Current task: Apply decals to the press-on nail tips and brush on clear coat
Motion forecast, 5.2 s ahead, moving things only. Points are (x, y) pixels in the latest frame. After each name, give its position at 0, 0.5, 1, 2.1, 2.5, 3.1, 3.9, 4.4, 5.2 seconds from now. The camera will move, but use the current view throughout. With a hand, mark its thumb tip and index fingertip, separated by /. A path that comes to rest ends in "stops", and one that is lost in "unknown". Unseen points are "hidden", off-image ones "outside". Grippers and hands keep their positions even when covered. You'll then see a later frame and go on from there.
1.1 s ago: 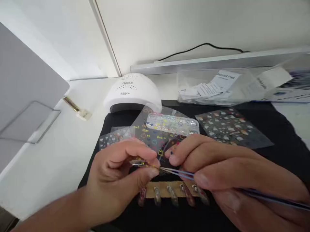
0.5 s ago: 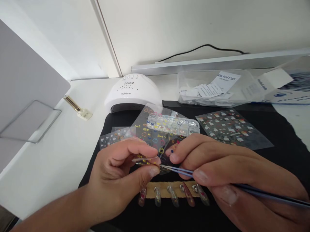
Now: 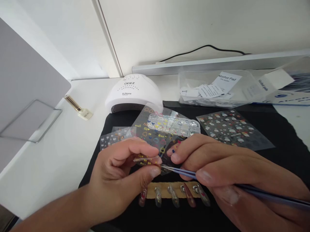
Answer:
blue tweezers: (237, 186) (237, 183) (237, 183) (239, 181) (247, 181) (247, 183) hidden (246, 182) hidden
left hand: (158, 169)/(165, 150) (159, 169)/(163, 152) (158, 169)/(160, 153) (159, 169)/(158, 153) (159, 169)/(159, 150) (159, 170)/(161, 151) (158, 169)/(162, 150) (160, 170)/(162, 151) (159, 168)/(159, 147)
right hand: (208, 181)/(190, 183) (207, 180)/(190, 181) (222, 181)/(195, 182) (210, 178)/(198, 178) (217, 176)/(194, 176) (212, 181)/(191, 179) (212, 177)/(192, 175) (213, 180)/(193, 178) (219, 180)/(201, 179)

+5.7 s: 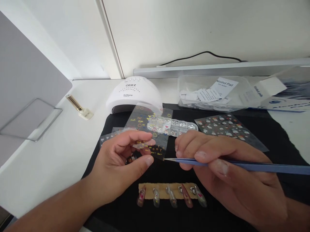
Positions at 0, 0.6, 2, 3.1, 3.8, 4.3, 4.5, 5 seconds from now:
blue tweezers: (240, 166) (247, 165) hidden hidden (203, 217) (193, 231) (184, 222) (176, 197)
left hand: (153, 156)/(152, 135) (149, 149)/(149, 134) (144, 151)/(150, 135) (126, 204)/(134, 184) (135, 198)/(133, 188) (134, 200)/(130, 188) (133, 203)/(131, 188) (134, 197)/(131, 188)

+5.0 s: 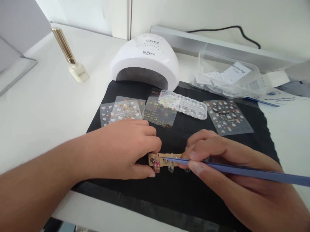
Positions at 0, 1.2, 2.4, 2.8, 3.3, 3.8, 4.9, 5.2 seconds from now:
blue tweezers: (237, 170) (229, 165) (231, 166) (231, 166) (230, 165) (230, 165) (245, 151) (264, 137)
left hand: (150, 170)/(147, 162) (150, 167)/(147, 162) (150, 166)/(147, 163) (149, 164)/(150, 160) (149, 163)/(148, 167) (147, 164)/(148, 171) (147, 159)/(154, 171) (149, 153)/(157, 168)
right hand: (185, 158)/(190, 166) (183, 158)/(188, 165) (184, 158)/(190, 167) (183, 157)/(188, 166) (182, 159)/(189, 167) (181, 158)/(187, 165) (205, 143)/(207, 148) (237, 128)/(239, 128)

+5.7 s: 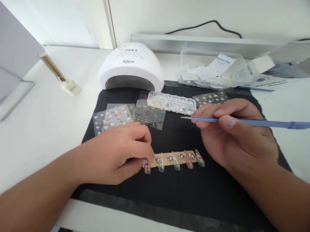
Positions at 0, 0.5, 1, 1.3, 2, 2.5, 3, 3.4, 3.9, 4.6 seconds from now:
blue tweezers: (245, 122) (252, 118) (257, 122) (254, 123) outside hidden hidden hidden hidden hidden
clear decal sheet with yellow and neon designs: (151, 110) (151, 110) (151, 110) (150, 114) (170, 115) (184, 118) (195, 117) (194, 121) (195, 118) (197, 119)
left hand: (141, 155)/(149, 171) (143, 153)/(156, 166) (135, 120)/(138, 111) (151, 125)/(145, 103) (162, 108)/(160, 108) (175, 116)/(185, 113) (186, 153)/(210, 132) (183, 150)/(211, 131) (189, 158)/(222, 145) (196, 155)/(218, 153)
right hand: (221, 116)/(220, 115) (226, 111)/(223, 114) (221, 112)/(219, 114) (221, 115)/(220, 117) (255, 141)/(253, 143) (279, 159)/(290, 162) unknown

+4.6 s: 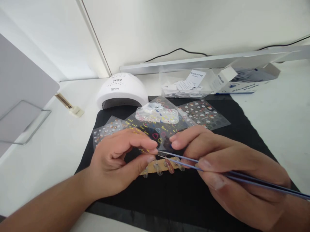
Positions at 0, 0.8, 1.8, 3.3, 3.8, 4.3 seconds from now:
blue tweezers: (236, 177) (233, 176) (231, 178) (233, 177) (233, 185) (235, 190)
clear decal sheet with yellow and neon designs: (157, 127) (156, 127) (157, 128) (157, 128) (156, 130) (158, 135)
left hand: (153, 154)/(159, 149) (152, 155)/(162, 156) (155, 157)/(162, 152) (152, 161)/(166, 147) (154, 160)/(160, 144) (160, 161)/(157, 147)
right hand: (195, 167)/(198, 181) (194, 171)/(201, 184) (194, 172)/(199, 185) (226, 186)/(210, 187) (213, 185)/(207, 191) (198, 183)/(204, 195)

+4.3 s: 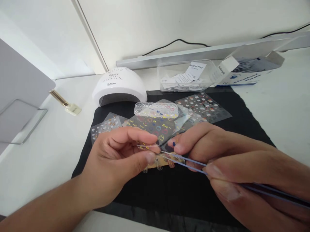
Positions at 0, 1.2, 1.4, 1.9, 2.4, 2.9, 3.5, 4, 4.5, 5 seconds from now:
blue tweezers: (240, 182) hidden hidden (237, 180) (245, 175) hidden (239, 176) hidden (238, 177) (238, 177)
left hand: (160, 155)/(156, 140) (161, 153)/(156, 140) (163, 155)/(158, 141) (158, 158)/(163, 141) (153, 154)/(162, 143) (155, 157)/(164, 140) (160, 155)/(169, 151) (160, 157)/(169, 153) (157, 157)/(166, 155) (159, 158)/(173, 156)

